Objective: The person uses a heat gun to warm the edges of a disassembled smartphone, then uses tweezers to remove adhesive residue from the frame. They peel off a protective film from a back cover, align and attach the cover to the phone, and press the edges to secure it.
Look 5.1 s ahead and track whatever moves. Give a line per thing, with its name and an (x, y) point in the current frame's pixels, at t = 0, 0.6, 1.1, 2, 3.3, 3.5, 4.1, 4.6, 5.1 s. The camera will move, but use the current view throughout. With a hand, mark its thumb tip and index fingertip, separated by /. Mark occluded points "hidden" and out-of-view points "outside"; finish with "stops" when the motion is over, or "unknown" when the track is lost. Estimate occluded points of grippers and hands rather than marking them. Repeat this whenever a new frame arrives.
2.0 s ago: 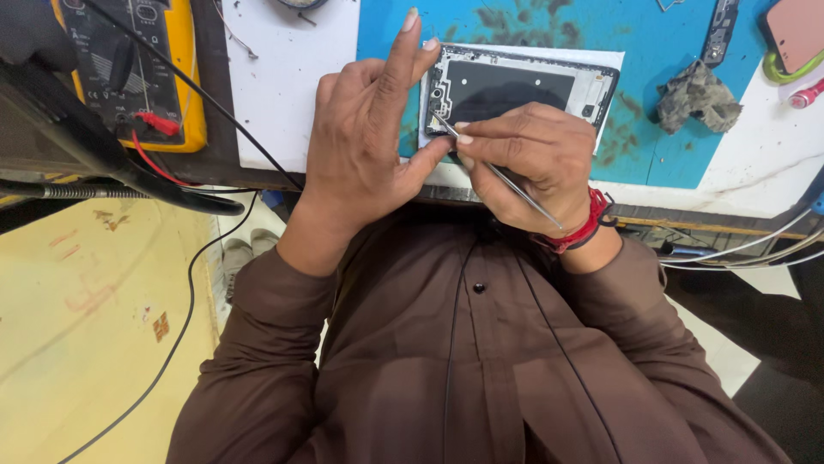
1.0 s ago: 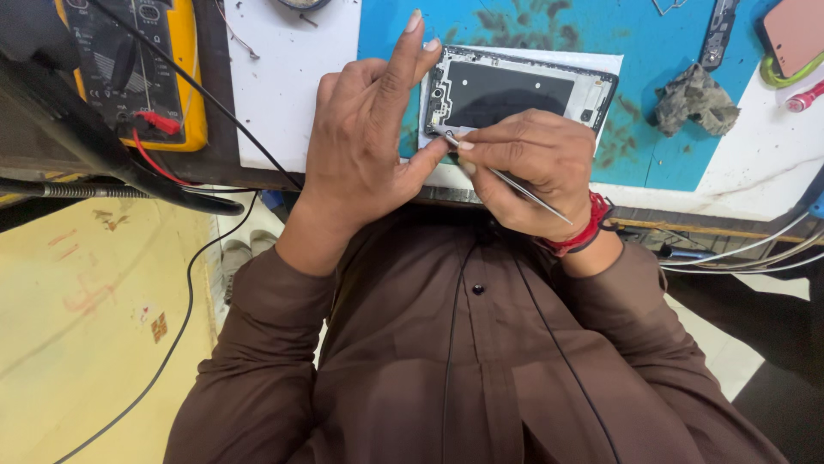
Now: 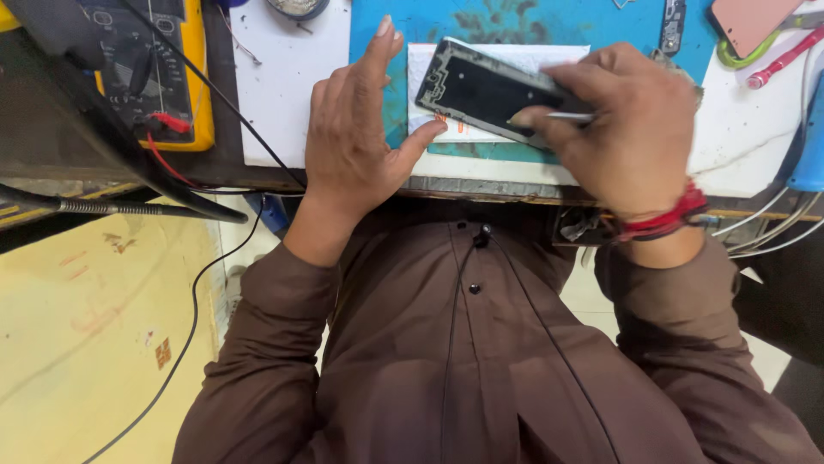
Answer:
disassembled smartphone frame: (502, 97) (529, 74) (492, 166) (483, 198) (509, 231) stops
metal tweezers: (579, 117) (627, 128) (593, 189) (676, 163) (644, 143) (623, 129) (663, 166) (654, 163) (664, 165)
left hand: (445, 126)/(379, 36) (422, 107)/(402, 47) (428, 110)/(425, 136) (412, 108)/(538, 140) (457, 138)/(553, 175) (459, 135)/(555, 179) (461, 136)/(560, 173) (461, 138)/(559, 173) (464, 143)/(561, 178)
right hand: (517, 119)/(551, 73) (566, 110)/(577, 103) (530, 190)/(521, 175) (717, 157)/(660, 127) (598, 142)/(614, 131) (617, 122)/(605, 125) (611, 154)/(633, 155) (606, 151)/(628, 154) (608, 145)/(629, 149)

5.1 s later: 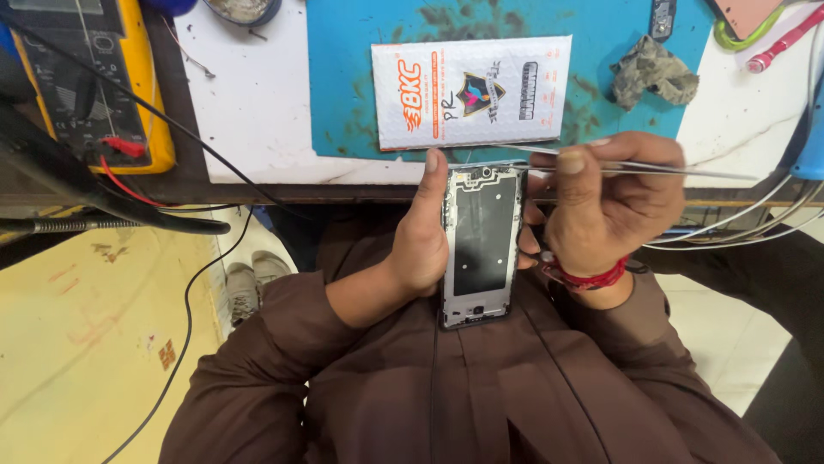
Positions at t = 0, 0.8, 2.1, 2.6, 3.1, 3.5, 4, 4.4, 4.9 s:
disassembled smartphone frame: (483, 242) (481, 245) (425, 186) (323, 70) (362, 85) (354, 74) stops
metal tweezers: (631, 168) (606, 181) (654, 248) (658, 225) (603, 201) (542, 162) (541, 145) (553, 117) (555, 126)
left hand: (426, 152)/(532, 182) (427, 154)/(527, 191) (323, 167)/(468, 116) (273, 128)/outside (202, 80)/(355, 22) (216, 111)/(345, 16) (215, 103)/(344, 13) (223, 108)/(352, 18) (222, 102)/(350, 11)
right hand: (572, 149)/(595, 152) (551, 181)/(575, 163) (631, 249)/(621, 231) (674, 236)/(616, 228) (572, 184)/(567, 170) (507, 152)/(508, 133) (504, 135)/(504, 139) (516, 110)/(521, 117) (520, 108)/(524, 120)

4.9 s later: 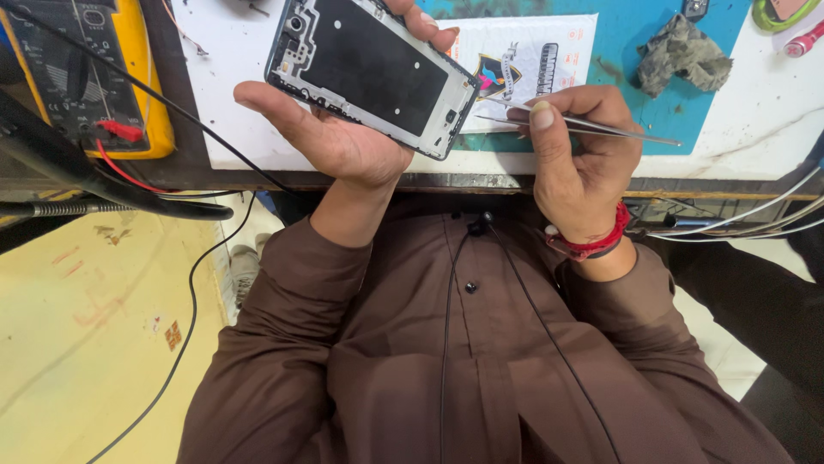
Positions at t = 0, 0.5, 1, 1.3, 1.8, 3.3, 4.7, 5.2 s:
disassembled smartphone frame: (373, 68) (377, 70) (376, 72) (380, 73) (380, 77) (411, 129) (400, 140) (411, 140)
metal tweezers: (579, 126) (543, 175) (550, 146) (550, 167) (547, 154) (549, 120) (552, 34) (552, 34)
left hand: (231, 100)/(368, 2) (238, 104)/(370, 5) (241, 113)/(371, 24) (246, 115)/(371, 17) (241, 122)/(373, 13) (249, 93)/(427, 63) (256, 95)/(443, 58) (272, 88)/(462, 58)
right hand: (544, 107)/(547, 118) (501, 146)/(517, 156) (498, 136)/(512, 143) (499, 154)/(510, 158) (505, 146)/(509, 155) (492, 152)/(509, 159) outside unknown

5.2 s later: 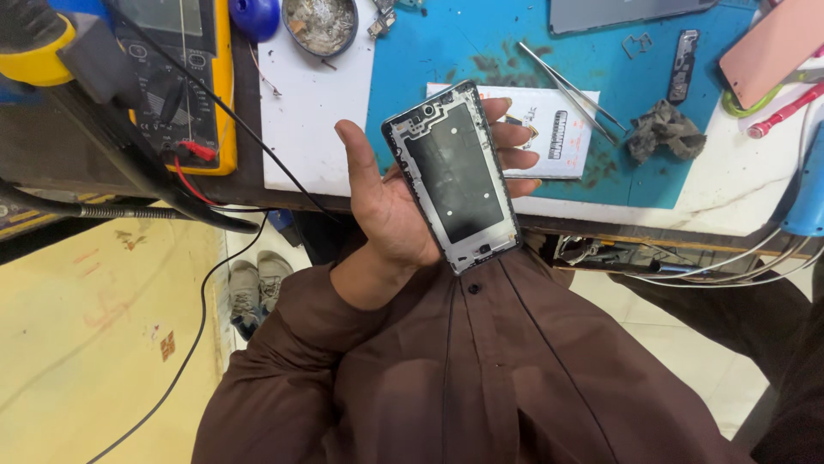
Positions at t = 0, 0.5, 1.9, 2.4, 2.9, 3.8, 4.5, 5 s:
disassembled smartphone frame: (452, 177) (467, 184) (424, 169) (431, 178) (462, 99) (503, 123) stops
copper-backed phone display panel: (626, 10) (626, 10) (471, 159) (490, 157) (533, 163) (520, 155) (489, 170) (502, 174)
clear protective film with white label: hidden hidden hidden hidden (552, 161) (539, 158) (510, 180) (520, 177)
left hand: (333, 128)/(493, 116) (349, 128)/(505, 118) (357, 116)/(454, 142) (369, 110)/(457, 113) (456, 116)/(471, 94) (531, 259)/(486, 134) (448, 150)/(553, 147) (522, 197)/(548, 178)

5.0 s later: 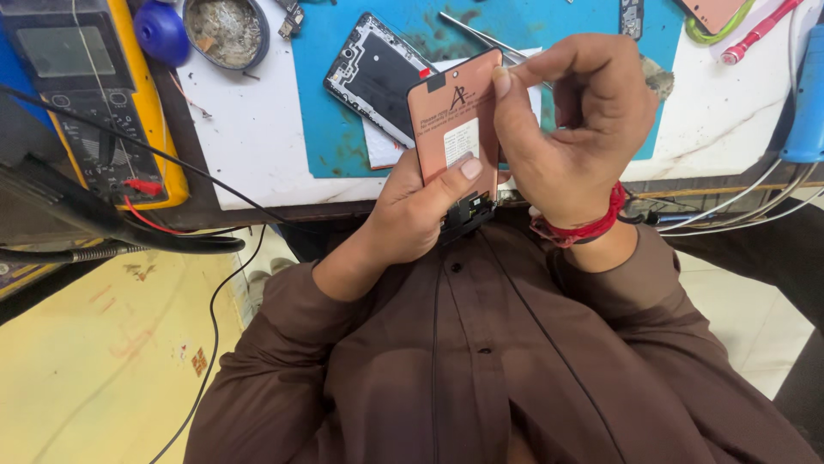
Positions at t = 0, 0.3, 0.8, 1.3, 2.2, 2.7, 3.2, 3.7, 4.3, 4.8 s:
copper-backed phone display panel: (456, 142) (457, 139) (454, 123) (460, 136) (442, 202) (435, 220) (467, 249) (441, 238) (435, 225) (431, 224)
clear protective film with white label: (461, 142) (461, 138) (453, 133) (451, 169) (432, 215) (439, 267) (444, 300) (446, 303) (445, 290) (443, 287)
left hand: (469, 164)/(499, 139) (470, 162)/(497, 133) (456, 159)/(478, 146) (468, 167)/(488, 134) (405, 182)/(461, 162) (431, 202)/(422, 216) (459, 269)/(442, 261) (453, 265)/(427, 256) (447, 241)/(438, 236) (446, 238)/(438, 232)
right hand: (505, 73)/(549, 68) (494, 74)/(533, 82) (459, 150)/(503, 166) (496, 191)/(498, 162) (461, 216)/(443, 202) (469, 307)/(436, 294) (479, 338)/(442, 327) (479, 349)/(444, 339) (473, 333)/(446, 326) (467, 331)/(442, 324)

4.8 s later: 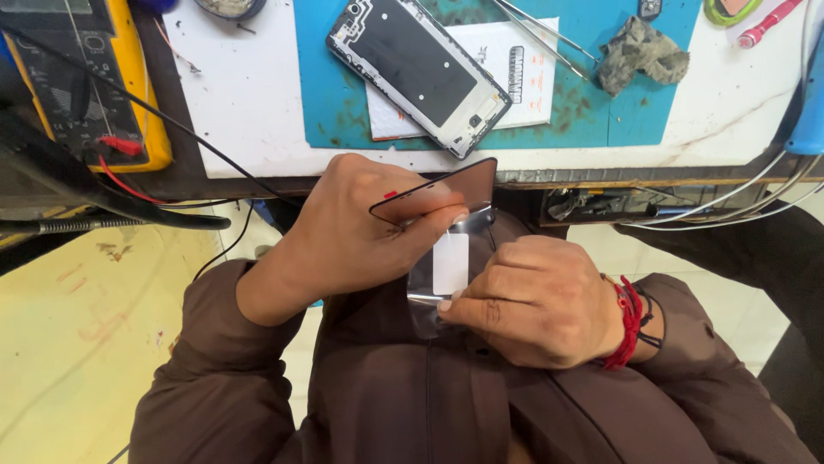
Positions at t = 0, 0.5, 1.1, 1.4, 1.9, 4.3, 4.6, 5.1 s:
copper-backed phone display panel: (440, 197) (443, 195) (387, 144) (337, 108) (333, 100) (452, 214) (443, 263) (379, 191)
clear protective film with white label: (449, 266) (450, 263) (424, 300) (451, 304) (634, 33) (534, 68) (455, 111) hidden
left hand: (456, 214)/(447, 206) (457, 212)/(449, 204) (430, 163)/(423, 146) (391, 143)/(380, 143) (361, 116)/(349, 91) (473, 239)/(492, 218) (458, 291)/(483, 247) (409, 214)/(435, 180)
right hand: (471, 313)/(447, 303) (470, 313)/(446, 302) (466, 343)/(441, 333) (501, 326)/(496, 313) (699, 78)/(718, 61) (616, 38)/outside (524, 142)/(466, 104) (532, 75)/(512, 58)

